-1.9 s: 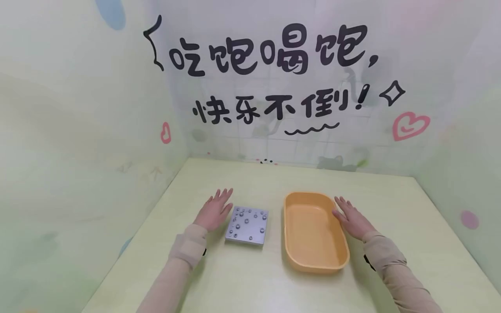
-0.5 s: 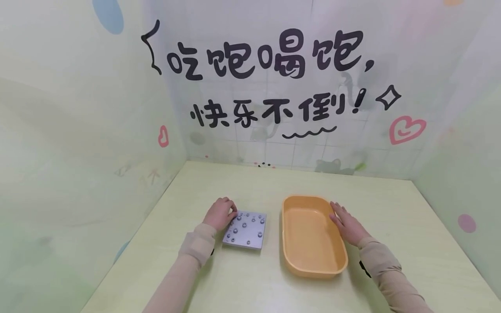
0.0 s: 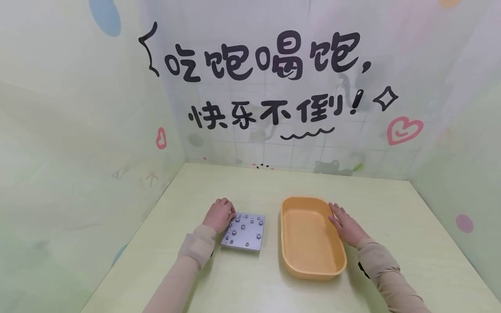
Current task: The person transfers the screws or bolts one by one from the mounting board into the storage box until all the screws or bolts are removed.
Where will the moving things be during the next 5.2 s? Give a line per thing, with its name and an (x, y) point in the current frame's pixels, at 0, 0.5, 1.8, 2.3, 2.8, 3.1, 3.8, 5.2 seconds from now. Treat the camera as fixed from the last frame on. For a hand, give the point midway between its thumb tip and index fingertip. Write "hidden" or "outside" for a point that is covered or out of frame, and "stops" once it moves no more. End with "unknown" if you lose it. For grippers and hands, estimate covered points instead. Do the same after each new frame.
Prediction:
small metal bolt: (233, 214) (234, 214) (250, 204) (280, 208) (300, 222) (304, 227) (308, 230) (306, 240)
left hand: (228, 214) (228, 215) (242, 200) (272, 203) (293, 217) (298, 223) (303, 226) (269, 200)

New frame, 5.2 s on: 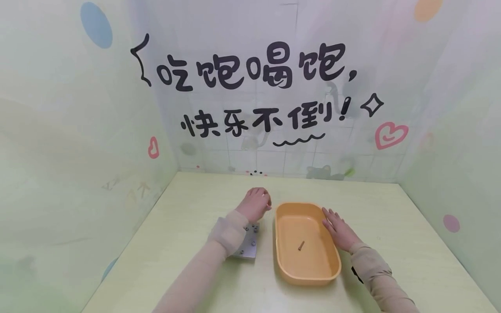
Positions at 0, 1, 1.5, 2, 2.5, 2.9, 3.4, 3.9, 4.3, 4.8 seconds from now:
small metal bolt: hidden (237, 223) (238, 224) (239, 224) (239, 222) (243, 220) (256, 213) (274, 211) (290, 211) (302, 221)
left hand: (263, 207) (232, 221) (234, 223) (234, 223) (235, 220) (237, 216) (250, 209) (268, 206) (284, 207) (296, 217)

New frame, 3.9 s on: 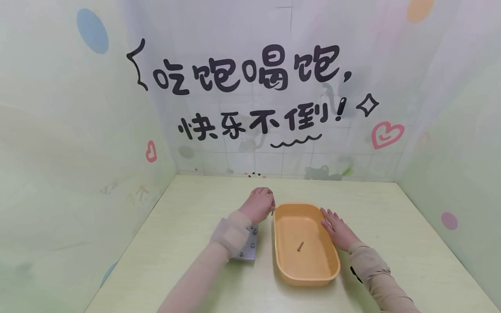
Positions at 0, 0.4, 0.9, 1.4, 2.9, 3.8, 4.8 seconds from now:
small metal bolt: (272, 212) (288, 213) (300, 222) (303, 230) (293, 221) stops
left hand: (266, 208) (282, 208) (294, 218) (297, 226) (281, 215) (245, 215) (243, 227)

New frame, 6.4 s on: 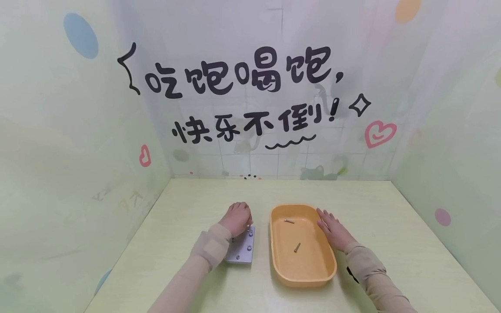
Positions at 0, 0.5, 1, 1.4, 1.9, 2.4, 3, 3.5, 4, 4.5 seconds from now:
small metal bolt: (249, 225) (260, 218) (278, 217) (293, 221) (303, 231) (315, 248) stops
left hand: (243, 221) (254, 214) (271, 212) (287, 216) (298, 227) (298, 229) (291, 225) (265, 216) (239, 221) (231, 228)

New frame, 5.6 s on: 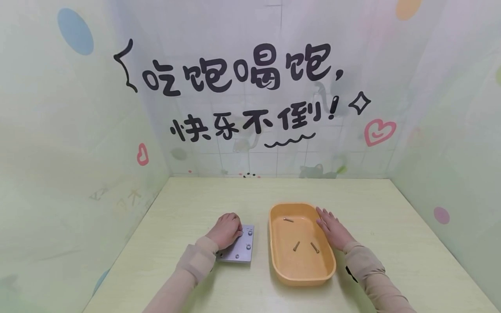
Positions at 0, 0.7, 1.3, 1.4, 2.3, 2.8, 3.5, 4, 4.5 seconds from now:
short metal bolt: (236, 235) (238, 231) (247, 222) (251, 220) (288, 214) (299, 217) (301, 223) (309, 232) (309, 232)
left hand: (234, 232) (234, 228) (241, 220) (245, 218) (281, 211) (292, 216) (294, 222) (295, 223) (286, 220)

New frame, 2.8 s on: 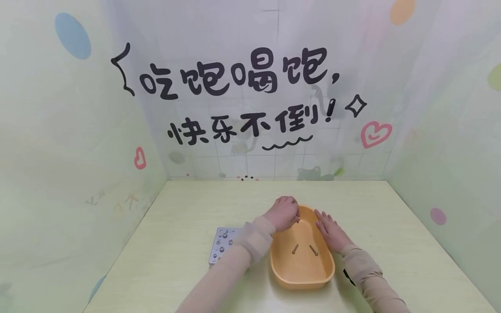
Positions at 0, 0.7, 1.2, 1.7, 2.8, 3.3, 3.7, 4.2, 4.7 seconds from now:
short metal bolt: (298, 220) (300, 226) (309, 234) stops
left hand: (290, 219) (293, 225) (293, 226) (285, 223) (229, 215) (226, 226) (225, 233) (225, 240) (224, 243)

